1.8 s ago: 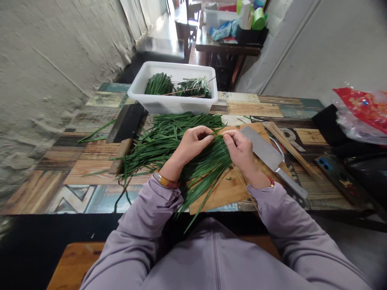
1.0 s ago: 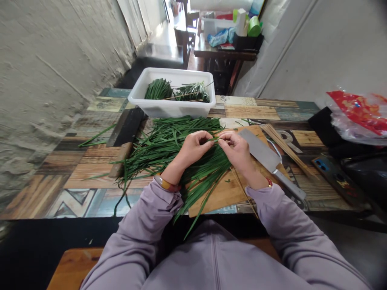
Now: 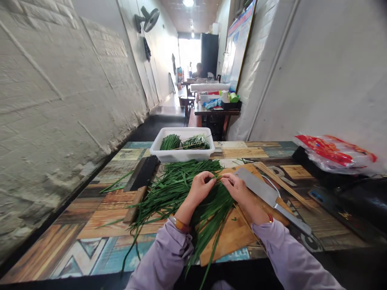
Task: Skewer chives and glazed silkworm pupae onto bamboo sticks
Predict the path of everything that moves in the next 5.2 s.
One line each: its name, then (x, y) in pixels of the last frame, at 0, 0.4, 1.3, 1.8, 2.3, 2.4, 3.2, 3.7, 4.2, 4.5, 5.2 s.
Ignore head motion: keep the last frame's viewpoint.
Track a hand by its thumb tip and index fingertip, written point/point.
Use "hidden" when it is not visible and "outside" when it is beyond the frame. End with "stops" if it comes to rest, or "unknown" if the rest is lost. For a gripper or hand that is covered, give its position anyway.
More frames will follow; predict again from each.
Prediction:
bamboo skewer of green chives: (215, 205) (215, 204) (214, 204) (218, 199) stops

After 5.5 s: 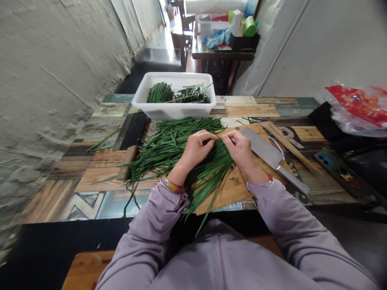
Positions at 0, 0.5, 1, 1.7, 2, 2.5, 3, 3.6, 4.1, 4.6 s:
bamboo skewer of green chives: (215, 161) (208, 163) (205, 162) (207, 166) (209, 169) (214, 159) (215, 161) (215, 161) (214, 164) (209, 168)
left hand: (213, 141)/(219, 142) (211, 141)/(209, 143) (207, 137)/(206, 140) (210, 139)/(210, 143) (212, 139)/(211, 142) (215, 139)/(215, 141) (212, 139)/(216, 142) (213, 141)/(218, 142) (217, 141)/(219, 142) (217, 142)/(210, 153)
right hand: (222, 136)/(223, 142) (219, 123)/(221, 127) (222, 137)/(219, 133) (214, 138)/(211, 140) (216, 138)/(213, 139) (222, 134)/(222, 140) (221, 136)/(222, 141) (222, 135)/(221, 135) (220, 136)/(219, 139) (218, 136)/(217, 141)

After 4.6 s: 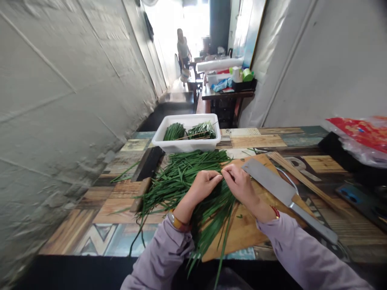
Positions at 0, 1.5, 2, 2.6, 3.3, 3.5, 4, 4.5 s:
bamboo skewer of green chives: (216, 203) (210, 190) (210, 192) (218, 231) (218, 230) (220, 233) (217, 237) (217, 229)
left hand: (223, 176)/(217, 186) (212, 166)/(208, 172) (208, 167)/(206, 170) (215, 225)/(215, 191) (239, 204)/(237, 206) (237, 207)/(233, 205) (230, 216)/(220, 223) (218, 215)/(217, 205)
right hand: (224, 170)/(223, 174) (229, 174)/(228, 179) (233, 168)/(228, 171) (247, 203)/(241, 203) (244, 205)/(239, 202) (243, 203)/(238, 200) (241, 207)/(240, 205) (243, 209)/(241, 206)

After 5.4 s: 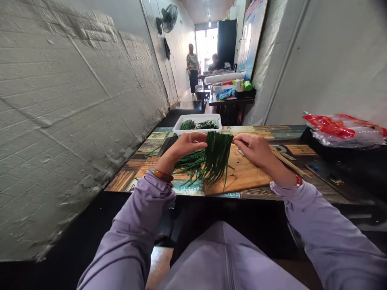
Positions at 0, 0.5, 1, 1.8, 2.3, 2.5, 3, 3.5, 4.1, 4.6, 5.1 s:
bamboo skewer of green chives: (216, 155) (214, 154) (212, 152) (212, 156) (209, 153) (207, 157) (213, 153) (221, 158) (223, 164) (218, 168) (223, 165)
steel cleaver: (259, 156) (259, 156) (259, 156) (259, 156) (259, 156) (259, 156) (259, 156) (259, 156) (259, 156) (262, 159) (273, 158)
left hand: (209, 145)/(211, 140) (210, 140)/(203, 149) (206, 136)/(206, 142) (208, 141)/(209, 142) (214, 148)/(215, 145) (209, 155)/(214, 149) (217, 170)/(220, 166) (210, 157)/(221, 169) (226, 165)/(223, 169) (206, 164)/(203, 163) (222, 179)/(219, 167)
right hand: (235, 141)/(232, 145) (231, 140)/(230, 145) (229, 139)/(227, 143) (226, 141)/(227, 144) (220, 138)/(222, 141) (219, 138)/(220, 143) (227, 139)/(228, 143) (236, 146)/(238, 150) (254, 152)/(251, 152) (267, 174)/(268, 165) (283, 167)/(278, 161)

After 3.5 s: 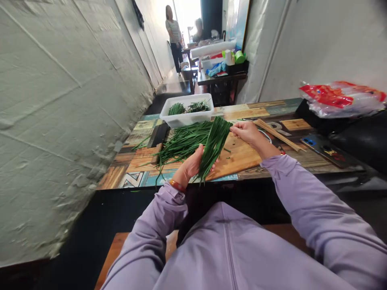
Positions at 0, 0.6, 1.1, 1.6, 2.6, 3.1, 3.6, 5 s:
bamboo skewer of green chives: (214, 143) (217, 149) (213, 154) (217, 150) stops
steel cleaver: hidden (252, 138) (257, 139) (269, 137) (229, 159) (225, 163) (220, 165) (217, 167)
left hand: (203, 143)/(216, 155) (220, 150)/(218, 154) (199, 151)/(195, 150) (218, 165)/(213, 152) (213, 170)/(214, 163) (210, 171)/(209, 166) (199, 167)/(196, 162) (210, 166)/(211, 164)
right hand: (229, 128)/(231, 133) (249, 132)/(246, 133) (263, 154)/(263, 144) (278, 145)/(273, 139) (243, 169)/(237, 161) (239, 176)/(232, 168) (240, 182)/(230, 173) (238, 185)/(228, 177)

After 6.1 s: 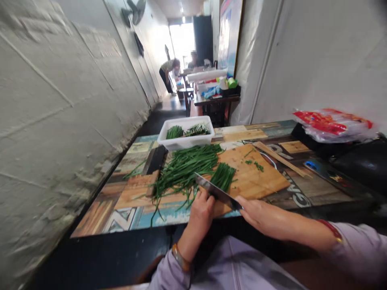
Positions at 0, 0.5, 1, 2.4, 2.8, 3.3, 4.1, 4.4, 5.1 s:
bamboo skewer of green chives: (222, 178) (222, 178) (222, 178) (222, 178) (223, 185) (202, 155) (171, 134) stops
steel cleaver: (221, 196) (213, 191) (226, 206) (246, 162) (247, 164) (247, 164) hidden hidden hidden
left hand: (212, 200)/(214, 207) (211, 205)/(218, 204) (210, 206)/(216, 201) (176, 173)/(179, 167) (170, 174)/(176, 170) (174, 172)/(179, 168) (172, 186)/(175, 180) stops
right hand: (245, 213)/(234, 214) (228, 203)/(225, 201) (247, 224)/(242, 217) (251, 175)/(249, 175) (243, 174)/(243, 176) (224, 154)/(224, 159) (180, 138)/(179, 140) (181, 139)/(179, 141) (198, 139)/(195, 140)

